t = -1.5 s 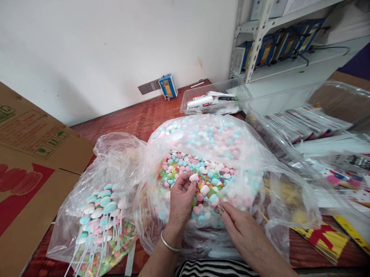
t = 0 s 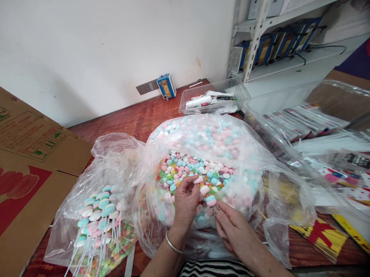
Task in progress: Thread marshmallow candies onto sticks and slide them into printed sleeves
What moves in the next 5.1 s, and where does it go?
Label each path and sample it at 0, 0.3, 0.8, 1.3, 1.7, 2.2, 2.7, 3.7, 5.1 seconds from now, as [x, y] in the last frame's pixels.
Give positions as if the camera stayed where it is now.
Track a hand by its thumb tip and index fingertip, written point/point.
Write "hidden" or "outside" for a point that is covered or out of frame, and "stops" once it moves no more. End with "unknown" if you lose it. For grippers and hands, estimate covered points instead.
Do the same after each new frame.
marshmallow skewer with pale pink top: [208, 195] [205, 194] [204, 193] [198, 192] [199, 193] [199, 191] [192, 211] [95, 207] [88, 224]
pale pink marshmallow piece: [198, 180] [198, 179] [196, 178] [188, 178] [189, 179] [190, 175] hidden hidden hidden
left hand: [201, 183]/[198, 179] [197, 179]/[196, 178] [191, 173]/[200, 179] [187, 174]/[191, 174] [186, 178]/[198, 186] [173, 180]/[188, 168] [175, 186]/[187, 197] [100, 202]/[98, 202] [180, 243]/[186, 240]
right hand: [211, 207]/[212, 217] [211, 207]/[208, 217] [212, 210]/[204, 204] [209, 213]/[202, 201] [211, 218]/[203, 203] [211, 212]/[206, 214] [205, 228]/[200, 230] [220, 229]/[219, 232] [242, 247]/[242, 256]

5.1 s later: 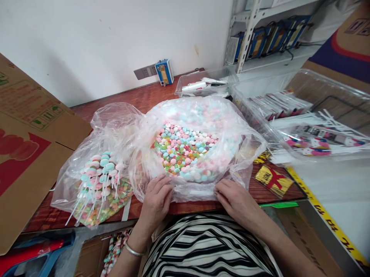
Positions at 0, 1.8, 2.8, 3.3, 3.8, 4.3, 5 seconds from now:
large clear bag of marshmallows: [191, 148] [201, 148] [191, 146] [191, 142] [189, 144] [186, 145] [185, 132]
small bunch of white sticks: hidden [218, 180] hidden hidden [240, 143] [182, 139] hidden
left hand: [170, 190]/[174, 188] [181, 206]/[184, 203] [196, 167]/[203, 166] [171, 120]/[160, 108] [197, 142]/[203, 142] unknown
right hand: [218, 191]/[217, 197] [221, 187]/[214, 183] [217, 151]/[215, 158] [224, 147]/[219, 154] [230, 144]/[223, 148] [188, 137]/[187, 138] [227, 142]/[222, 142]

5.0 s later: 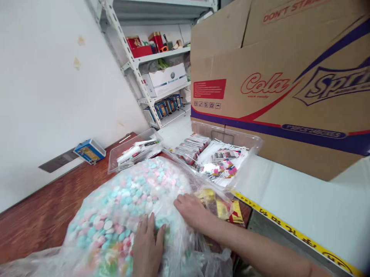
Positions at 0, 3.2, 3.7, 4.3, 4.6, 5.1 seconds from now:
large clear bag of marshmallows: [136, 219] [140, 237] stops
stack of printed sleeves: hidden [208, 151] outside [150, 264] outside outside
single printed clear sleeve: hidden [206, 152] outside outside outside outside
right hand: [181, 202]/[177, 204] [199, 142]/[198, 138] outside [152, 245]/[149, 247] [134, 258]/[128, 265] outside

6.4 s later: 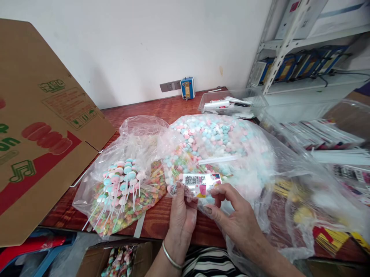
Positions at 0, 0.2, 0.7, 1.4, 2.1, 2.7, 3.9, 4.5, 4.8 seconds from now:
single printed clear sleeve: [191, 192] [186, 193] [190, 193] [186, 190] [192, 191] [189, 193] [186, 199] [185, 193] [163, 210]
left hand: [180, 182]/[184, 187] [182, 185]/[183, 190] [192, 186]/[188, 190] [189, 184]/[187, 186] [196, 187]/[193, 188] [188, 186]/[191, 187] [193, 192]/[187, 196] [183, 189]/[185, 197] [150, 204]/[159, 212]
right hand: [207, 202]/[212, 196] [207, 191]/[210, 192] [207, 193]/[218, 207] [202, 200]/[201, 209] [209, 193]/[207, 200] [204, 205]/[204, 200] [207, 190]/[212, 206] [208, 205]/[201, 193] [189, 196]/[182, 190]

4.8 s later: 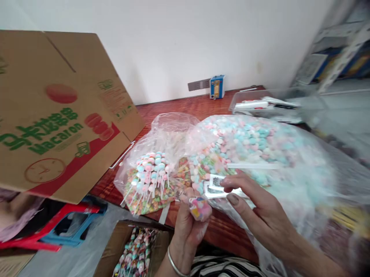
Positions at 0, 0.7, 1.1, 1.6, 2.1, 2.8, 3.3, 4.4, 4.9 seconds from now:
single printed clear sleeve: [195, 205] [124, 223] [154, 200] [186, 181] [184, 181] [197, 173] [205, 166] [215, 168] [219, 170]
pink, blue and green marshmallow skewer: hidden [159, 163] [179, 166] [217, 188] [221, 194] [231, 194] [230, 192] [231, 187] [233, 190]
left hand: [184, 195]/[189, 206] [115, 219]/[124, 225] [144, 195]/[151, 202] [177, 173]/[182, 186] [184, 175]/[184, 185] [204, 168]/[202, 167] [213, 163]/[211, 162] [223, 162]/[223, 165] [220, 167]/[228, 174]
right hand: [227, 196]/[219, 189] [161, 165]/[165, 172] [198, 177]/[205, 192] [242, 202]/[250, 225] [258, 214]/[262, 230] [267, 223]/[265, 229] [265, 223]/[260, 219] [258, 213]/[254, 227] [261, 219]/[249, 211]

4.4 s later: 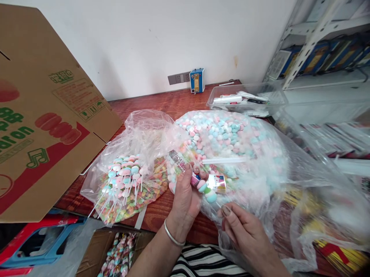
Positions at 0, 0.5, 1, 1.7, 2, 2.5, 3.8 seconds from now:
pink, blue and green marshmallow skewer: [202, 185] [203, 188] [206, 186] [203, 187] [205, 186] [206, 185] [208, 180]
left hand: [191, 163]/[193, 165] [192, 167]/[198, 173] [197, 168]/[205, 173] [190, 163]/[193, 169] [196, 162]/[200, 168] [200, 161]/[201, 168] [198, 160]/[199, 162]
right hand: [223, 209]/[220, 223] [226, 214]/[216, 208] [223, 200]/[218, 211] [223, 211]/[217, 207] [222, 209]/[217, 210] [221, 207]/[222, 217] [222, 197]/[216, 205]

